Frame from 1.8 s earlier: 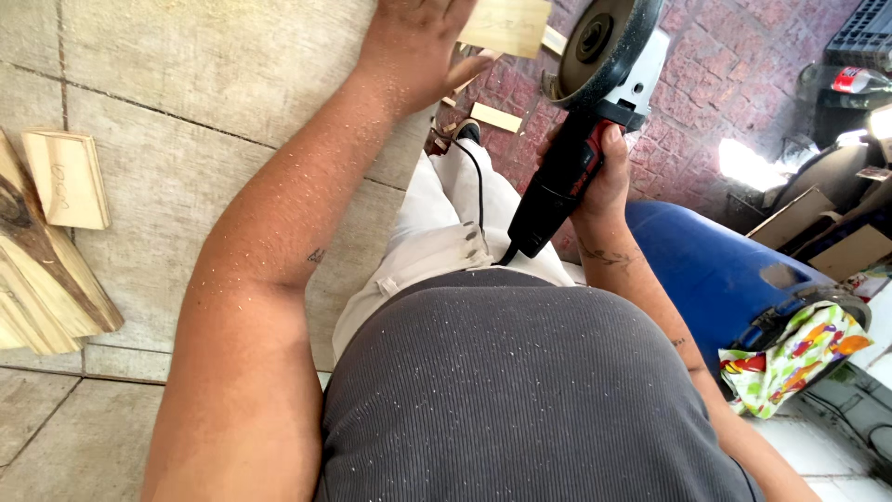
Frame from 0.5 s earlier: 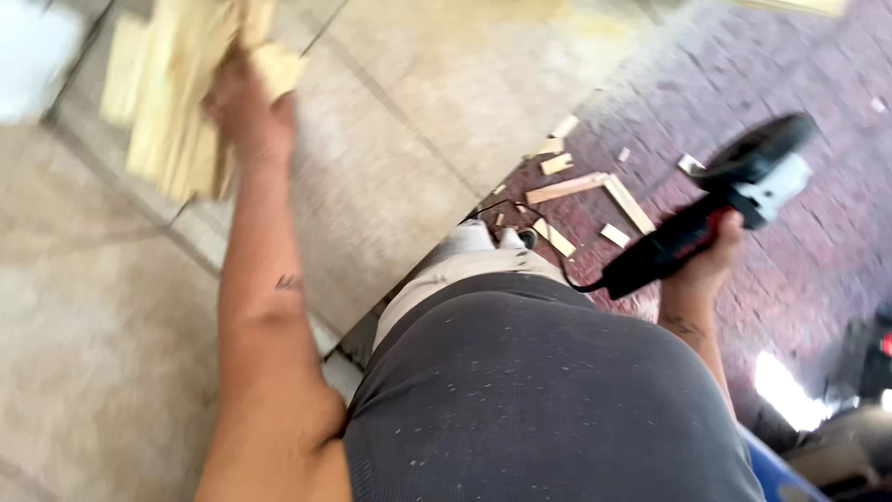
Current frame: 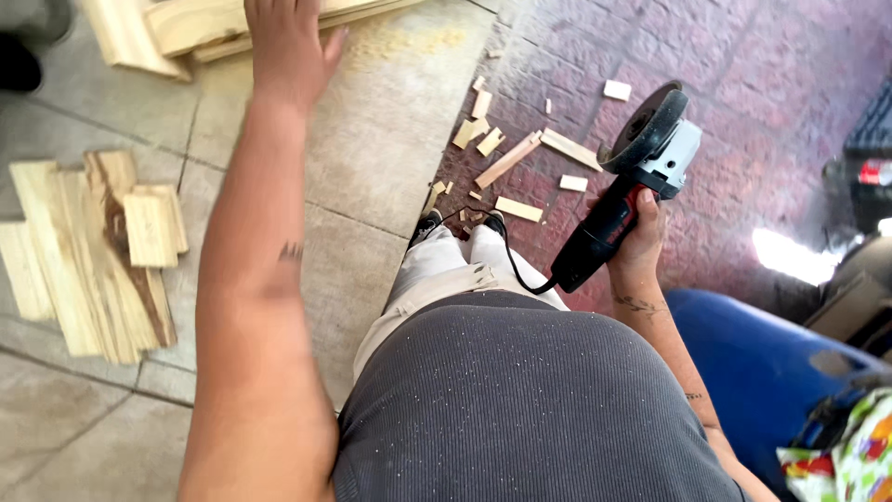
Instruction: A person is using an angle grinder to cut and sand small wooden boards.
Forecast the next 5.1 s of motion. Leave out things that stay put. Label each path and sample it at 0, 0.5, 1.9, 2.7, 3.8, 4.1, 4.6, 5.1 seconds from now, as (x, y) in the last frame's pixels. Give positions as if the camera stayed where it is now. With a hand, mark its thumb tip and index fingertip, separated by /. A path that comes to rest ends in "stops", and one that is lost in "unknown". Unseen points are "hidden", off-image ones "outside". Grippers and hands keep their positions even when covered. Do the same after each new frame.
angle grinder: (630, 188) (639, 201) (635, 218) (593, 201) (578, 204) stops
marked wooden plank with end block: (279, 14) hidden (447, 129) (427, 127) stops
right hand: (643, 191)/(622, 185) (652, 208)/(628, 200) (654, 235)/(616, 221) (606, 210)/(582, 205) (593, 210)/(567, 213) stops

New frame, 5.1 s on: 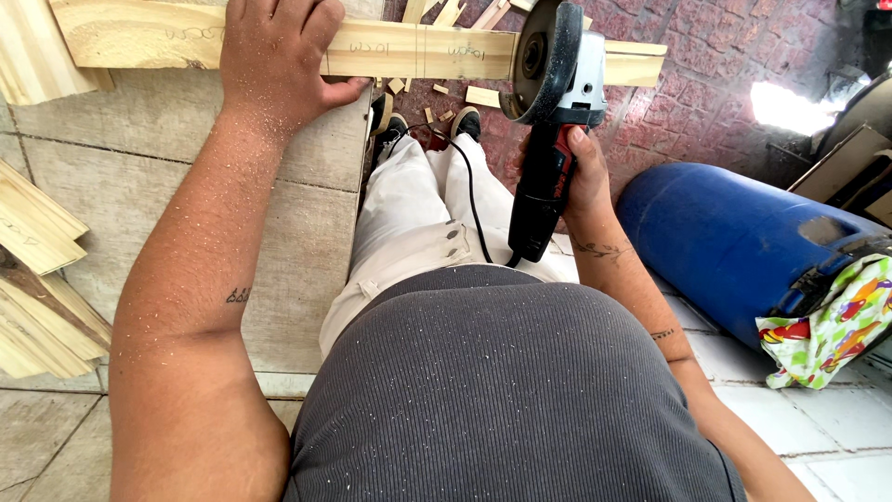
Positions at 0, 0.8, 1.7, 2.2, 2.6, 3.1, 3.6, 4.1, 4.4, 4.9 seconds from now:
angle grinder: (553, 124) (556, 115) (573, 122) (589, 128) (582, 124) (563, 117) (549, 115) stops
marked wooden plank with end block: (348, 47) (350, 47) (273, 37) (332, 37) (340, 32) (352, 50) stops
left hand: (358, 82)/(329, 15) (361, 87)/(328, 16) (361, 85)/(324, 16) (330, 82)/outside (283, 75)/outside (341, 87)/(278, 23) (341, 86)/(276, 21) (339, 87)/(277, 10) stops
right hand: (572, 132)/(537, 137) (572, 123)/(536, 132) (590, 132)/(553, 133) (606, 139)/(570, 138) (600, 133)/(577, 120) (581, 126)/(553, 116) (567, 122)/(536, 122) (565, 123)/(530, 128) (565, 122)/(529, 127) (565, 117)/(531, 119)

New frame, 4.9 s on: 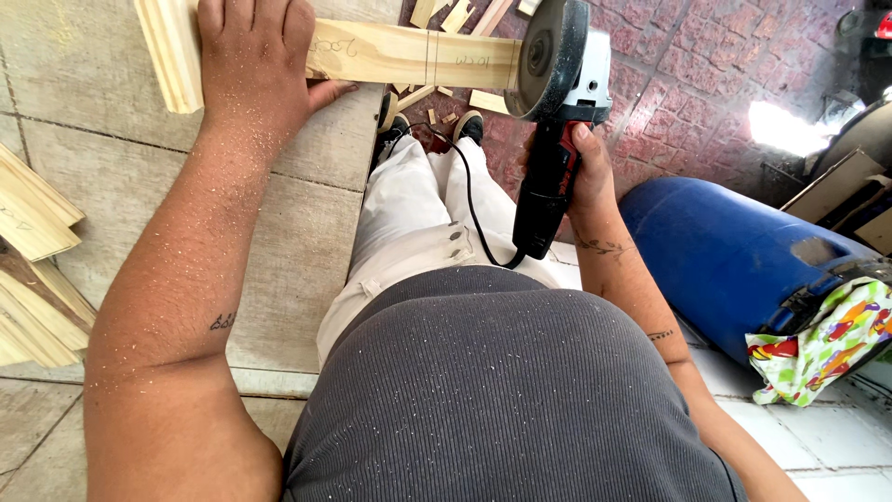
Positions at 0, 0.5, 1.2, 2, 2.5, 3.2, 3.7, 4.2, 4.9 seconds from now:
angle grinder: (559, 121) (560, 113) (558, 117) (553, 127) (573, 137) (601, 138) (602, 78) (595, 114) (570, 111)
marked wooden plank with end block: (362, 52) (366, 54) (366, 52) (372, 52) (372, 48) (372, 53) (330, 41) (332, 40) (341, 38)
left hand: (353, 88)/(295, 5) (354, 91)/(297, 19) (354, 92)/(301, 10) (355, 88)/(310, 4) (353, 81)/outside (363, 86)/outside (350, 79)/(275, 19) (357, 74)/(286, 17) (362, 76)/(290, 10)
right hand: (578, 130)/(542, 129) (580, 120)/(541, 125) (578, 124)/(543, 131) (569, 134)/(542, 138) (592, 145)/(557, 141) (625, 154)/(569, 131) (626, 96)/(575, 83) (618, 127)/(565, 103) (587, 120)/(547, 117)

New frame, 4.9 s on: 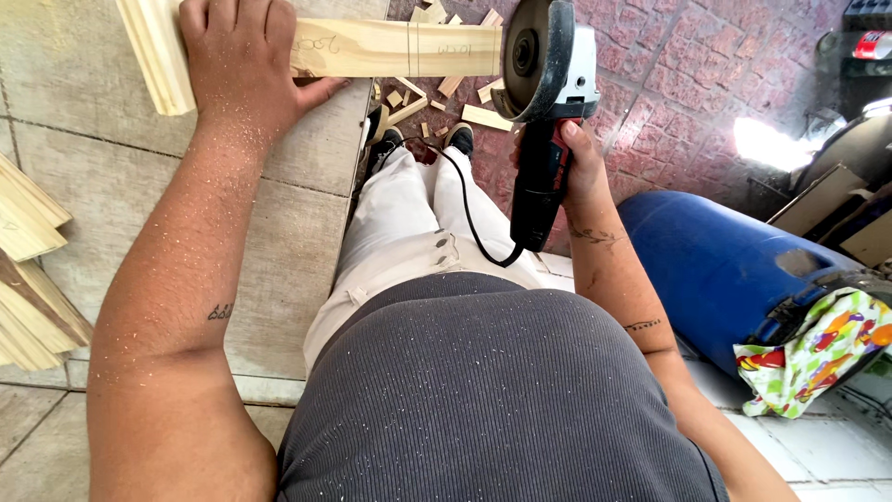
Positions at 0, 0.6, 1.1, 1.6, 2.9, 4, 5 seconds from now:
angle grinder: (548, 119) (540, 116) (540, 117) (538, 114) (557, 127) (547, 134) (509, 115)
marked wooden plank with end block: (328, 47) (325, 48) (325, 49) (325, 50) hidden (366, 66) (363, 59)
left hand: (348, 84)/(278, 20) (345, 84)/outside stops
right hand: (564, 126)/(527, 124) (557, 124)/(517, 129) (556, 125)/(518, 129) (553, 122)/(518, 123) (574, 136)/(540, 136) (564, 146)/(532, 131) (526, 124)/(495, 126)

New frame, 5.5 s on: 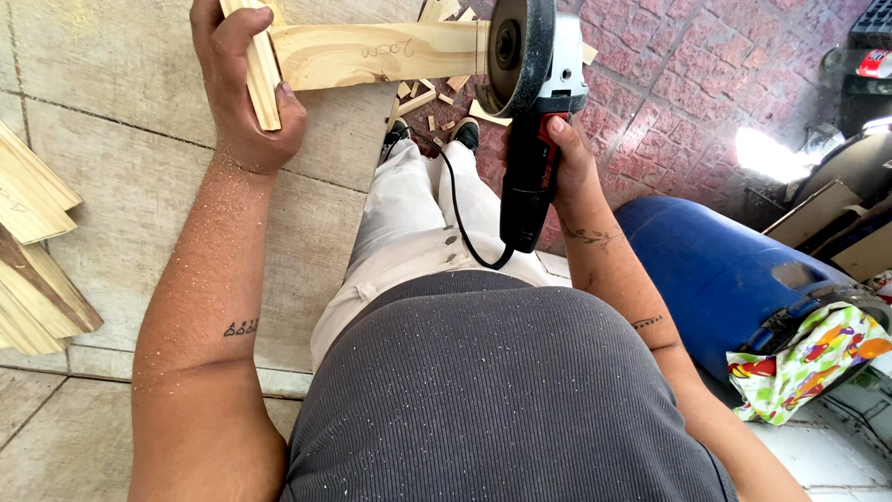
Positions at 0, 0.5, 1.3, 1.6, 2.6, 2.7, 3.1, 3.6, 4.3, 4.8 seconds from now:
angle grinder: (534, 114) (531, 112) (528, 105) (528, 103) (523, 118) (536, 122) (549, 124) (533, 122) (526, 118) (525, 114)
marked wooden plank with end block: (399, 52) (396, 53) (394, 54) (393, 52) (364, 50) stops
right hand: (550, 124)/(516, 124) (547, 121)/(514, 123) (544, 113)/(517, 113) (544, 113)/(513, 117) (538, 125)/(511, 130) (551, 129)/(524, 128) (566, 134)/(529, 125) (551, 129)/(517, 125) (542, 126)/(511, 123) (543, 122)/(509, 120)

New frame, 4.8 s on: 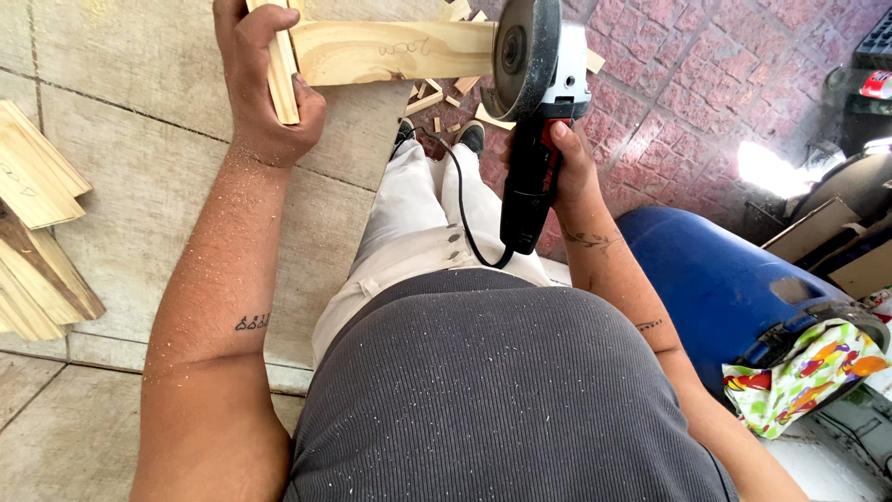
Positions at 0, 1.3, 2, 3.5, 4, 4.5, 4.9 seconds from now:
angle grinder: (537, 119) (531, 107) (531, 116) (556, 130) (545, 131) (543, 127) (540, 123)
marked wooden plank with end block: (382, 50) (387, 56) (390, 62) (399, 59) (396, 61) (398, 57) (400, 54)
left hand: (297, 93)/(289, 19) (298, 93)/(298, 20) (301, 94)/(305, 27) (310, 89)/(303, 9) (311, 88)/(305, 37) unknown
right hand: (554, 128)/(521, 124) (548, 114)/(516, 123) (548, 124)/(511, 134) (577, 139)/(540, 141) (567, 143)/(523, 149) (564, 139)/(521, 148) (557, 131)/(520, 140)

